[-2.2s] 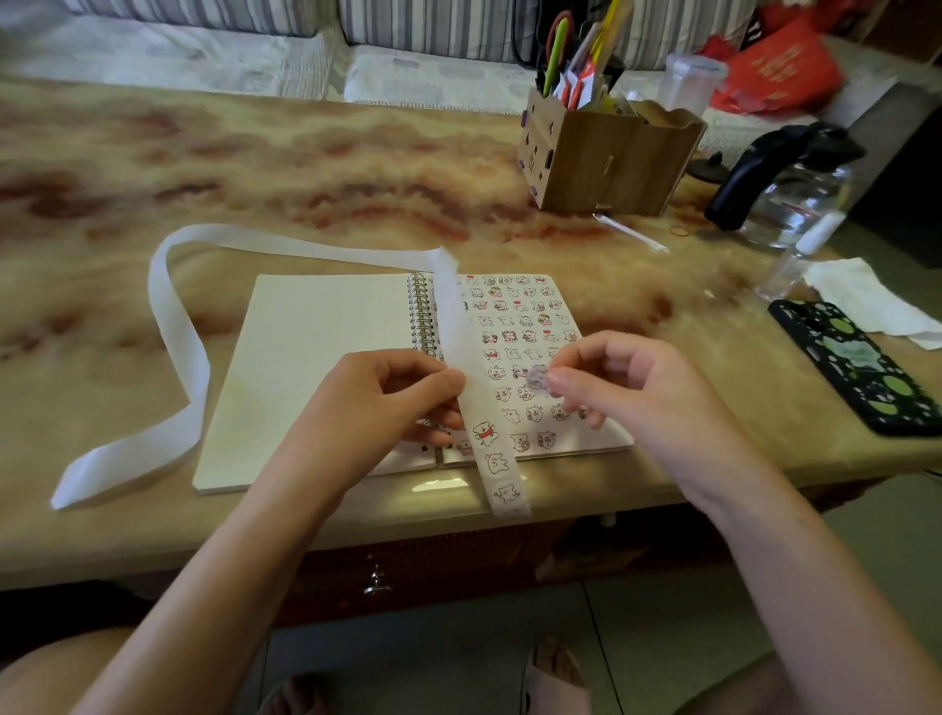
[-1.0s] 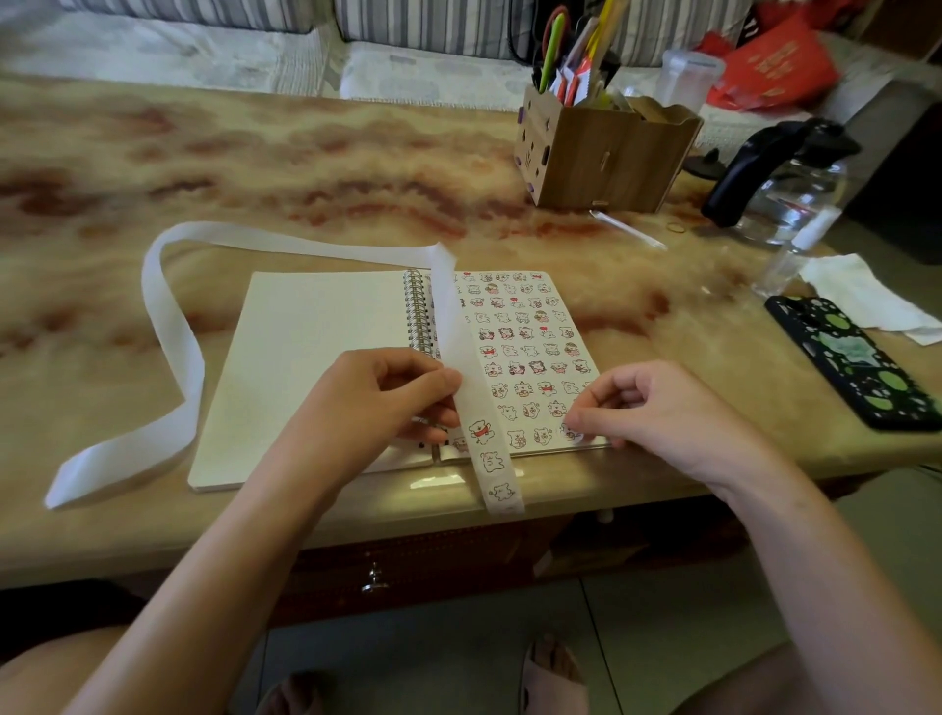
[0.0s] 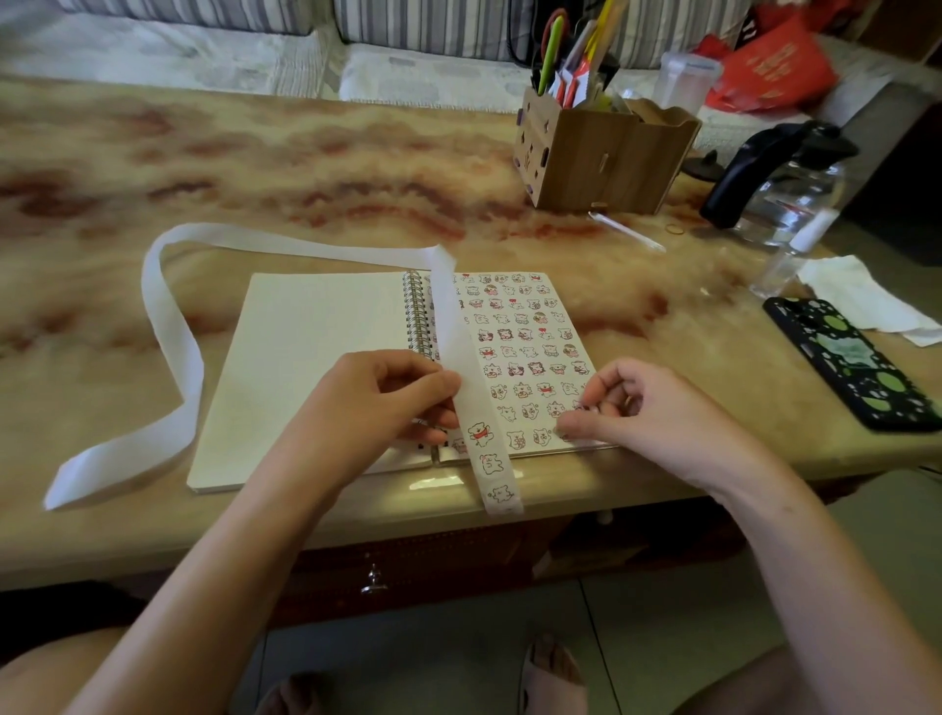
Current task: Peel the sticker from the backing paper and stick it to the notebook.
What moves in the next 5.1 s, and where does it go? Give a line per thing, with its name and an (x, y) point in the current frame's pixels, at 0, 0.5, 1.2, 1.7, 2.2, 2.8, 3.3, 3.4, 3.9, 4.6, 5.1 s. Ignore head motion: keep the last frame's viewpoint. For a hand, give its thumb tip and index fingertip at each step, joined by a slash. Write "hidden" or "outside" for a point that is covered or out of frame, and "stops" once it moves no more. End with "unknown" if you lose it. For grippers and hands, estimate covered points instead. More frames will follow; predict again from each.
cartoon sticker with red accents: (480, 433) (480, 435) (479, 427) (482, 412) (493, 399) (493, 403) (592, 398) (595, 415) (592, 431) stops
outlined cartoon animal sticker: (490, 463) (490, 464) (491, 458) (495, 443) (503, 432) stops
small outlined cartoon sticker: (500, 494) (500, 496) (501, 489) (504, 475) (513, 463) stops
left hand: (455, 379)/(462, 392) (456, 379)/(464, 393) (456, 371)/(463, 385) (459, 356)/(470, 369) (487, 387)/(490, 394) (479, 383)/(487, 396) (471, 378)/(479, 390) stops
right hand: (551, 421)/(575, 402) (548, 416)/(574, 400) (569, 375)/(577, 376) (485, 411)/(490, 388) (497, 396)/(496, 385) (499, 396)/(506, 399) (590, 394)/(589, 397) (590, 409)/(593, 412) (583, 421)/(588, 422) (588, 420)/(589, 419) (576, 428)/(586, 421)

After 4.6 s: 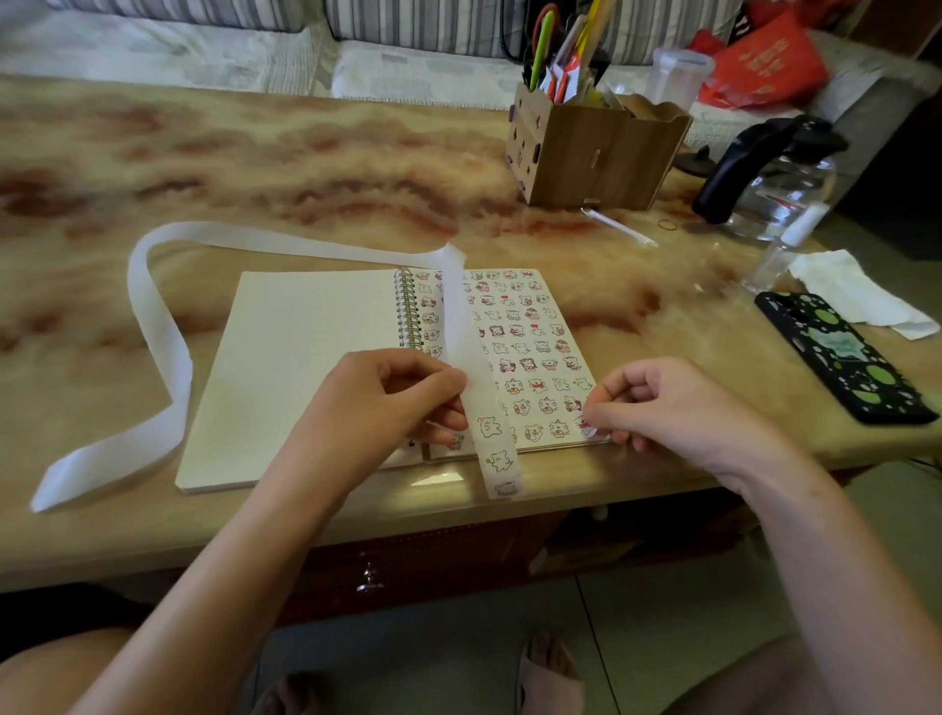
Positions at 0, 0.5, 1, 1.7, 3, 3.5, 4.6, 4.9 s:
outlined cartoon animal sticker: (489, 426) (490, 426) (489, 427) (490, 417) (494, 401) (499, 396) (609, 421) (609, 421)
small outlined cartoon sticker: (499, 460) (499, 460) (498, 461) (500, 450) (500, 433) (487, 438) stops
left hand: (462, 375)/(470, 390) (462, 375)/(470, 392) (460, 375)/(469, 392) (459, 370)/(467, 382) (486, 387)/(490, 397) (473, 380)/(480, 392) stops
right hand: (580, 416)/(581, 415) (568, 423)/(578, 416) (567, 416)/(592, 401) (489, 400)/(494, 392) (500, 396)/(499, 388) (502, 390)/(507, 392) (603, 413)/(604, 413) (600, 412)/(604, 414)

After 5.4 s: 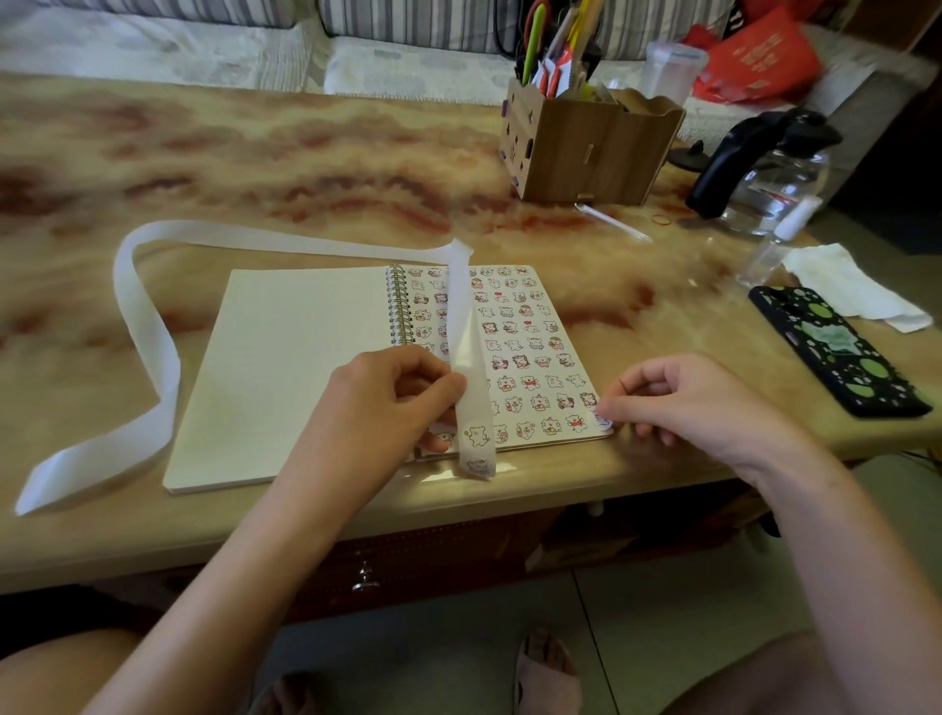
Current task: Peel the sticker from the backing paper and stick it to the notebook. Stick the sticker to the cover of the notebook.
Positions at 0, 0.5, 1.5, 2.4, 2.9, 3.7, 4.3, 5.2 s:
long white backing paper strip: (218, 233) (218, 232) (217, 232) (213, 229) (206, 227) (202, 225) (200, 207) (170, 199)
small outlined cartoon sticker: (477, 436) (476, 438) (475, 437) (475, 410) (464, 386) (463, 377) (357, 307) (249, 278)
left hand: (463, 378)/(465, 389) (462, 378)/(465, 392) (463, 378)/(465, 392) (453, 357)/(462, 369) (437, 332)/(452, 347) (447, 351)/(459, 364) (319, 281)/(330, 293) (253, 306)/(238, 287)
right hand: (591, 412)/(597, 410) (583, 417)/(595, 408) (585, 402)/(607, 402) (571, 347)/(573, 353) (466, 382)/(467, 362) (464, 369)/(466, 365) (357, 286)/(359, 288) (258, 268)/(255, 270)

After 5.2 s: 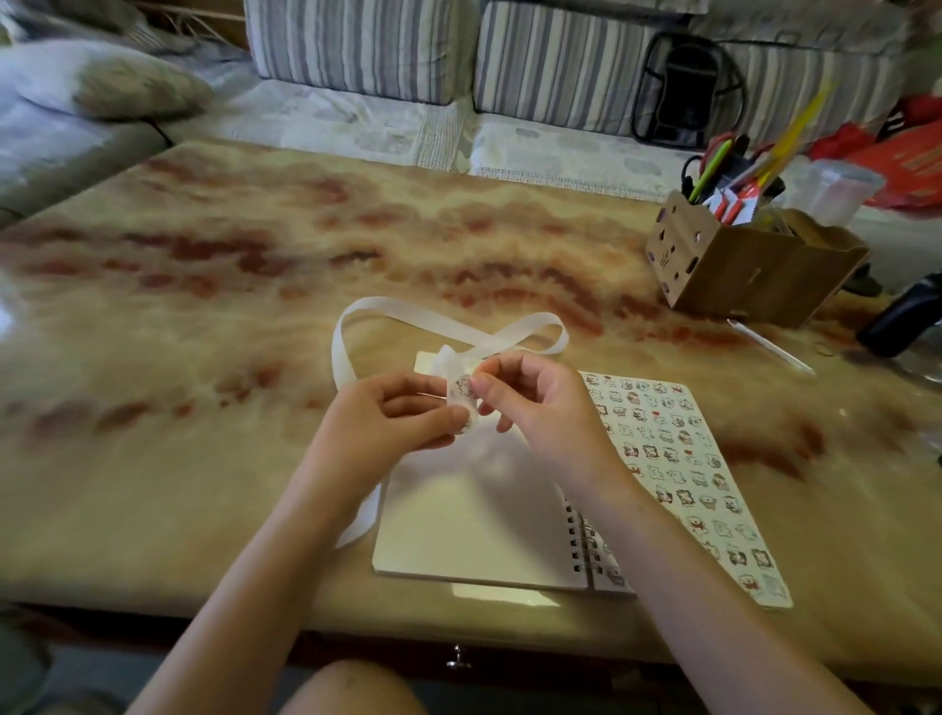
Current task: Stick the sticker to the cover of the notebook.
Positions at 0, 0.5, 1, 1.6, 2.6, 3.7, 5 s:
long white backing paper strip: (419, 315) (411, 311) (414, 313) (418, 312) (419, 311) (435, 316) (440, 319)
left hand: (466, 416)/(454, 394) (449, 416)/(446, 409) (452, 418)/(451, 412) (451, 425)/(452, 423) (455, 421)/(456, 416) (454, 394)/(470, 406) (469, 416)/(472, 427)
right hand: (471, 379)/(469, 380) (457, 379)/(456, 381) (460, 383)/(457, 388) (456, 398)/(454, 397) (458, 396)/(458, 394) (473, 380)/(470, 381) (472, 408)/(467, 401)

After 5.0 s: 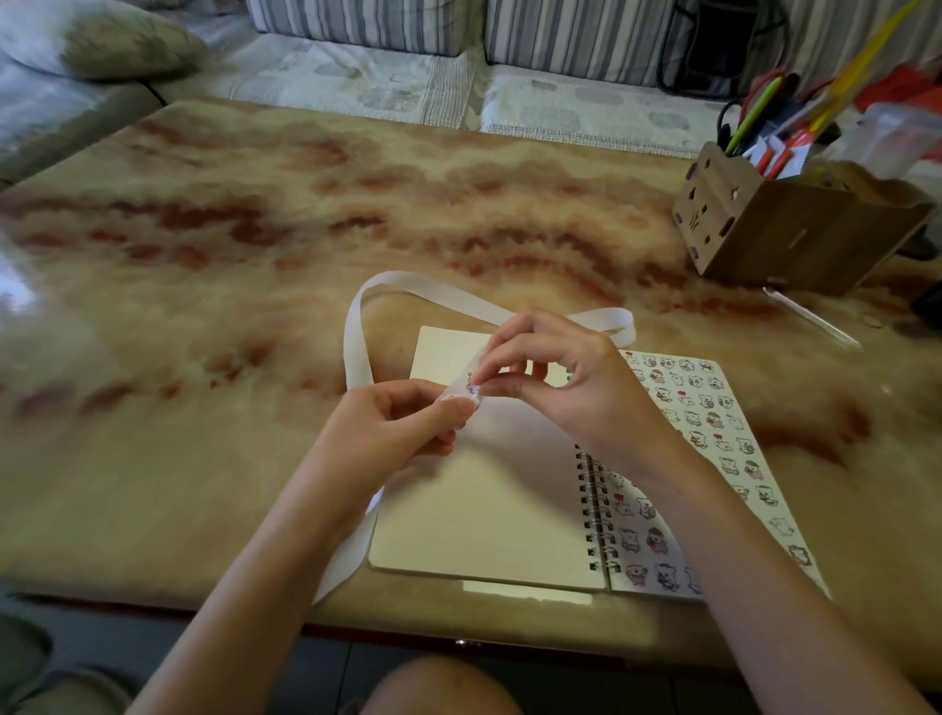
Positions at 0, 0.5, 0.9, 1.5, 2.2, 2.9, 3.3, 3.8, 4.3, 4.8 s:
left hand: (474, 400)/(478, 412) (478, 396)/(482, 407) (475, 403)/(478, 405) (481, 402)/(480, 408) (486, 409)/(487, 396) (468, 393)/(476, 388) (453, 383)/(462, 388) (450, 375)/(456, 376) (454, 383)/(461, 388) (461, 379)/(467, 385)
right hand: (477, 391)/(473, 383) (478, 384)/(474, 377) (476, 391)/(474, 382) (481, 389)/(479, 380) (495, 390)/(493, 362) (492, 393)/(490, 372) (489, 407)/(487, 365) (504, 353)/(492, 365) (490, 379)/(491, 375) (487, 373)/(489, 376)

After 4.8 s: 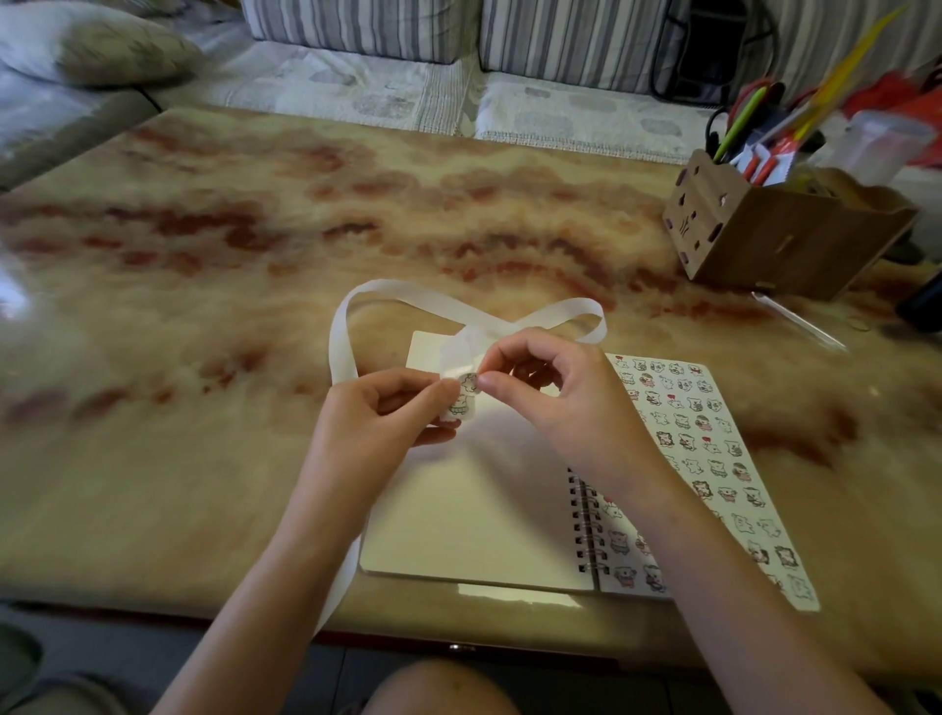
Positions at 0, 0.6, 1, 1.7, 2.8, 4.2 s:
long white backing paper strip: (427, 299) (426, 299) (424, 296) (430, 297) (431, 300) (369, 260)
small outlined cartoon sticker: (469, 383) (475, 394) (482, 375) (488, 373) (482, 372) (428, 337)
left hand: (452, 383)/(458, 389) (458, 393)/(460, 400) (478, 398)/(468, 385) (482, 401)/(479, 398) (465, 381)/(474, 392) (368, 294)/(374, 300)
right hand: (477, 377)/(479, 380) (481, 385)/(484, 390) (490, 370)/(486, 373) (492, 366)/(495, 367) (489, 357)/(492, 363) (432, 327)/(434, 329)

